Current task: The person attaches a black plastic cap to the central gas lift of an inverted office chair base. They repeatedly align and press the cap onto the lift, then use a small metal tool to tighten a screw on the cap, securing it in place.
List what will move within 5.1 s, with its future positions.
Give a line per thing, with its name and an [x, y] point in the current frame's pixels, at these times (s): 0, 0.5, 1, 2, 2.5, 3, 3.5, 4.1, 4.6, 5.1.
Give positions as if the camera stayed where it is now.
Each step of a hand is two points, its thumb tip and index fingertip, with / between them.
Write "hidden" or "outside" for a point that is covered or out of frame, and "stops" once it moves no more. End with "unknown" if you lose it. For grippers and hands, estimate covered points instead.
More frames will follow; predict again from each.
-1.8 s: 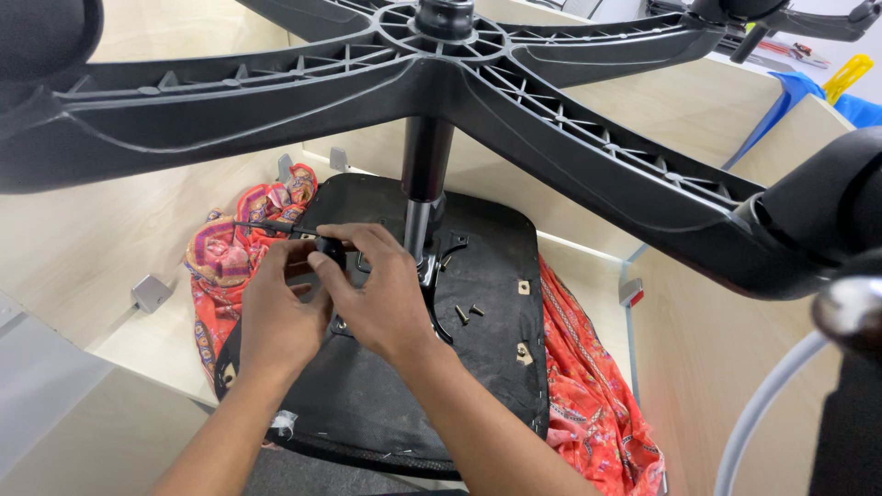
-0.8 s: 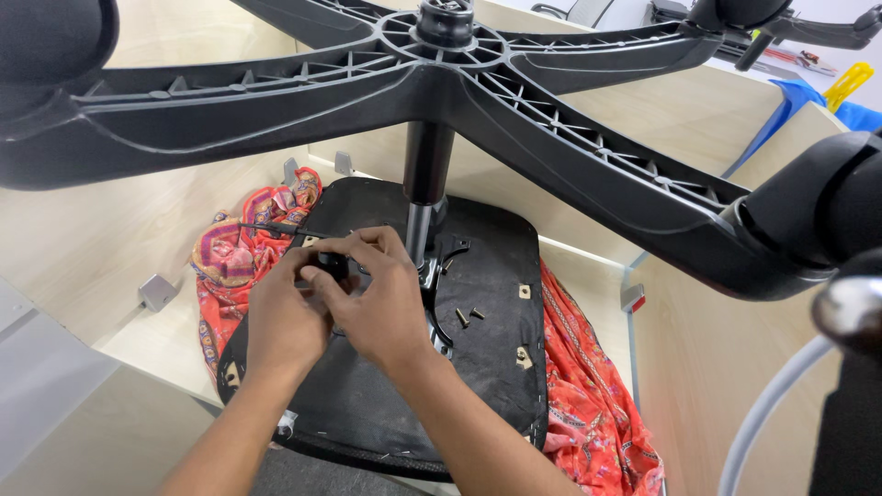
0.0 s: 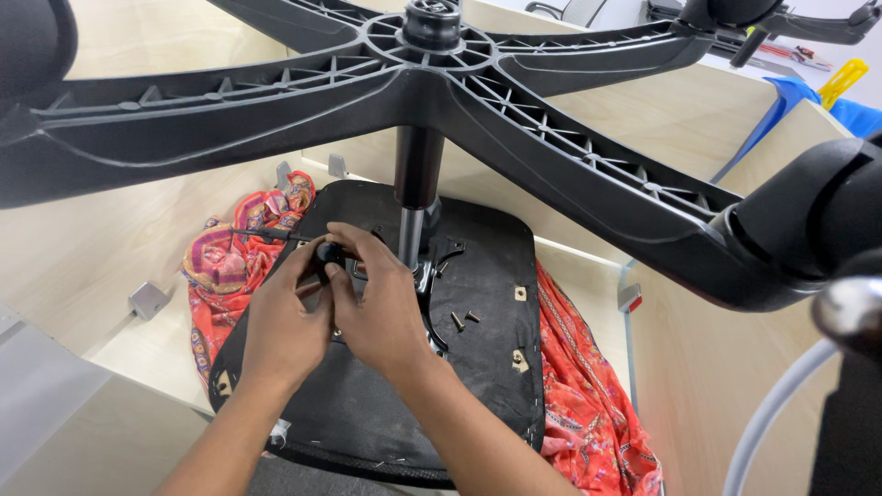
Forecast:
black-handled screwdriver: [329, 258] [331, 257] [340, 252] [333, 270] [332, 269] [321, 269] [319, 261] [316, 277] [319, 282] [316, 273]
left hand: [335, 278]/[327, 241] [338, 275]/[323, 243] [339, 271]/[322, 240] [336, 288]/[321, 265] [330, 284]/[307, 259] [330, 283]/[306, 253] [329, 278]/[313, 243] [321, 290]/[301, 272] [323, 298]/[300, 271] [317, 285]/[308, 260]
right hand: [333, 265]/[332, 227] [334, 259]/[320, 233] [343, 253]/[335, 227] [319, 284]/[323, 245] [321, 278]/[321, 251] [305, 272]/[300, 245] [312, 263]/[302, 233] [295, 286]/[298, 252] [297, 288]/[297, 262] [300, 282]/[298, 254]

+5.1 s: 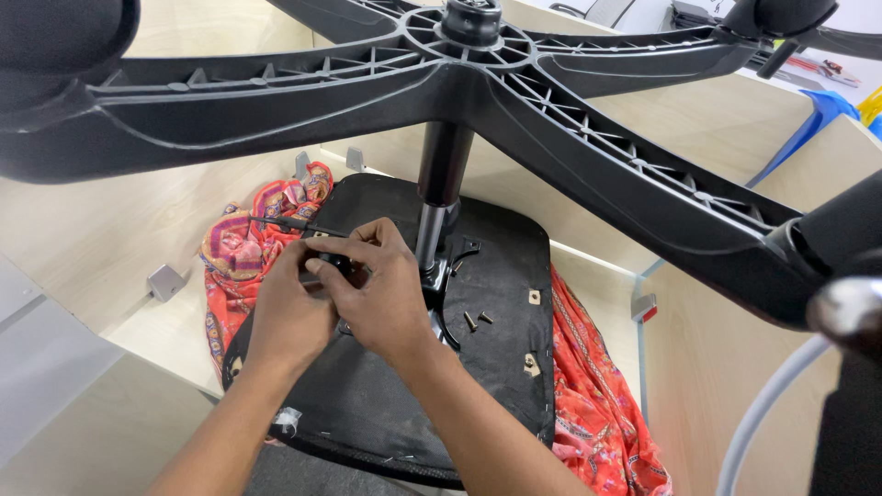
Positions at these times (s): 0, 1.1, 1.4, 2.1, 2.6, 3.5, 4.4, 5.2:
right hand: [320, 272]/[318, 245] [336, 261]/[323, 228] [325, 272]/[320, 234] [333, 268]/[340, 233] [333, 269]/[337, 236] [322, 270]/[324, 243] [330, 269]/[331, 238] [319, 274]/[323, 240]

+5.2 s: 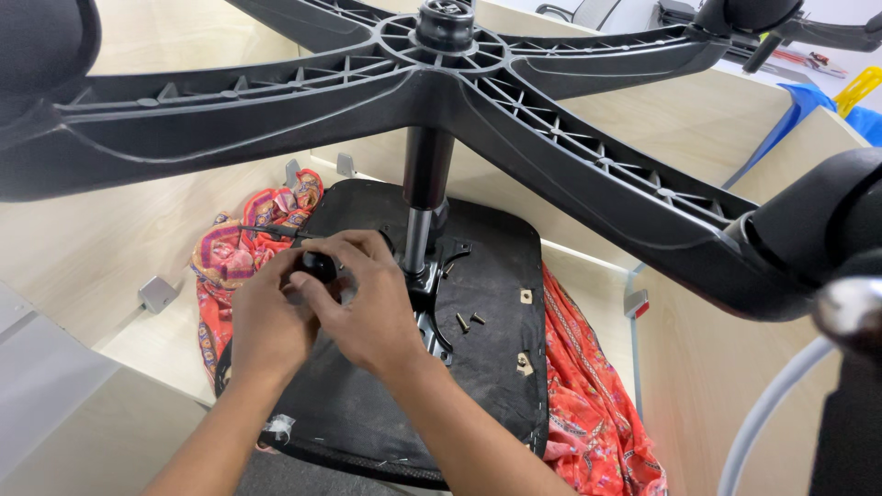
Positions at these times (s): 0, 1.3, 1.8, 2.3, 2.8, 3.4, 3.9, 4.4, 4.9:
black-handled screwdriver: [318, 267] [327, 268] [339, 271] [330, 269] [327, 259] [348, 262] [332, 281] [335, 277] [341, 272]
left hand: [321, 285]/[315, 256] [320, 280]/[306, 260] [339, 287]/[318, 262] [332, 274]/[317, 246] [340, 279]/[328, 244] [344, 276]/[329, 250] [329, 294]/[311, 270] [340, 286]/[320, 251] [346, 287]/[329, 251]
right hand: [306, 281]/[309, 247] [310, 282]/[312, 241] [323, 281]/[326, 252] [313, 275]/[309, 249] [323, 264]/[321, 225] [336, 273]/[336, 227] [311, 298]/[317, 258] [323, 284]/[322, 254] [335, 278]/[330, 247]

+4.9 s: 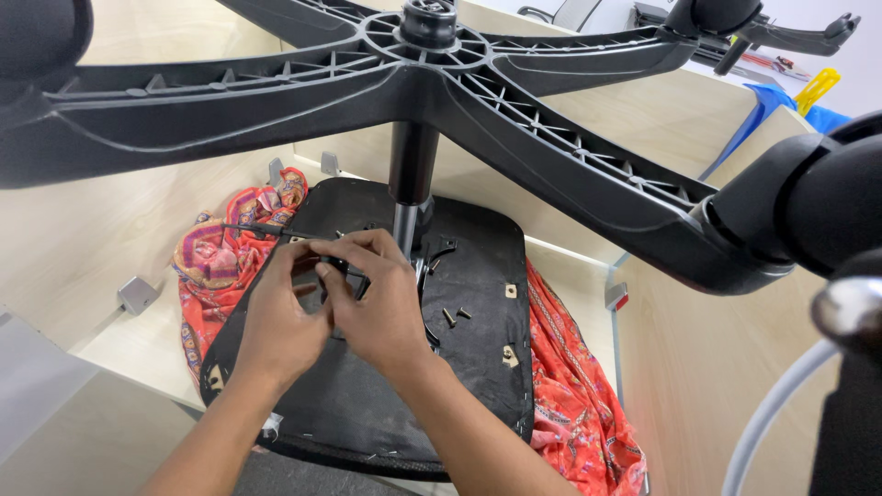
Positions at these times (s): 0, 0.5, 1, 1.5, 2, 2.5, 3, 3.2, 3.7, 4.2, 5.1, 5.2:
black-handled screwdriver: [332, 266] [317, 257] [327, 252] [327, 254] [329, 253] [333, 250] [334, 258] [324, 253] [316, 253] [323, 262] [339, 258] [344, 266]
right hand: [327, 271]/[321, 241] [326, 266]/[315, 226] [327, 252]/[319, 225] [324, 257]/[320, 231] [319, 262]/[322, 233] [329, 265]/[325, 233] [324, 272]/[327, 242] [325, 262]/[318, 229] [309, 259]/[306, 218] [324, 270]/[317, 240] [327, 272]/[334, 236] [331, 276]/[335, 247]

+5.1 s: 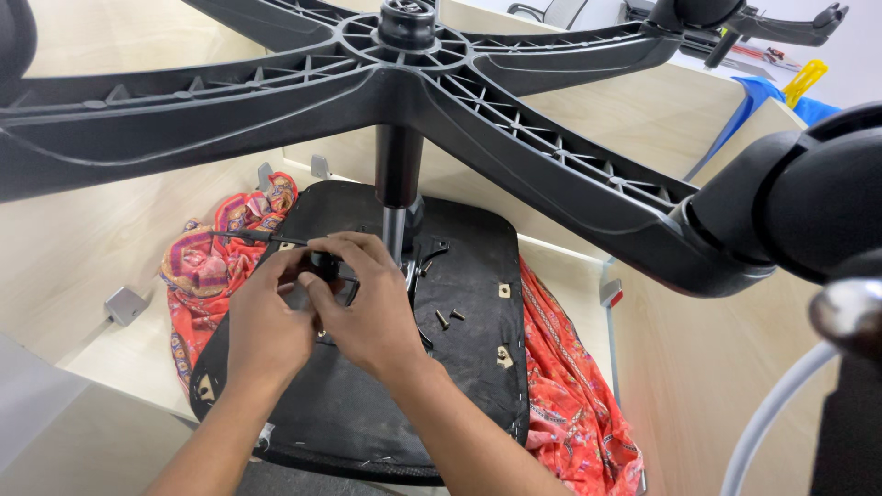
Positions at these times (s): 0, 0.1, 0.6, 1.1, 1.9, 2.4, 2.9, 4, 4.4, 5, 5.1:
black-handled screwdriver: [322, 265] [327, 272] [318, 270] [309, 273] [317, 261] [326, 266] [331, 266] [304, 264] [306, 262] [299, 275] [298, 273]
left hand: [318, 284]/[312, 252] [323, 286]/[310, 262] [322, 285]/[300, 256] [317, 284]/[295, 250] [315, 279]/[299, 256] [326, 280]/[307, 253] [332, 277]/[316, 248] [309, 287]/[284, 263] [313, 285]/[299, 261] [302, 299]/[281, 281] [308, 297]/[288, 268]
right hand: [309, 280]/[315, 243] [314, 284]/[318, 254] [307, 284]/[303, 255] [288, 278]/[287, 252] [301, 275]/[308, 231] [315, 274]/[318, 248] [319, 274]/[319, 243] [280, 272]/[284, 229] [304, 266]/[290, 238] [281, 288]/[273, 259] [284, 288]/[275, 254]

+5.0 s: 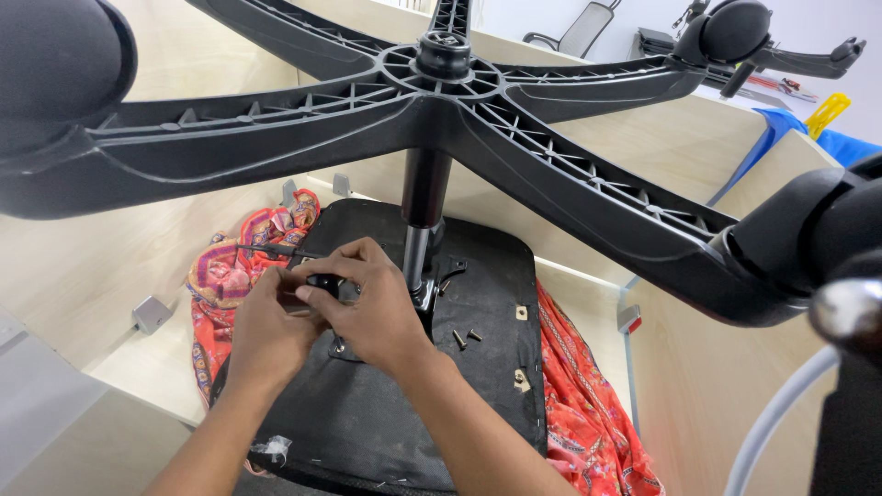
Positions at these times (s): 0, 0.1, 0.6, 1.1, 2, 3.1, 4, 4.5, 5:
black-handled screwdriver: [324, 285] [323, 283] [335, 288] [333, 293] [337, 283] [306, 288] stops
left hand: [325, 308]/[305, 290] [331, 306]/[312, 278] [335, 306]/[326, 284] [332, 307]/[323, 283] [336, 307]/[322, 278] [315, 296]/[297, 265] stops
right hand: [309, 297]/[301, 268] [312, 297]/[304, 264] [322, 298]/[319, 271] [325, 304]/[322, 273] [334, 291]/[317, 257] [347, 355]/[355, 343] [347, 352]/[354, 347] stops

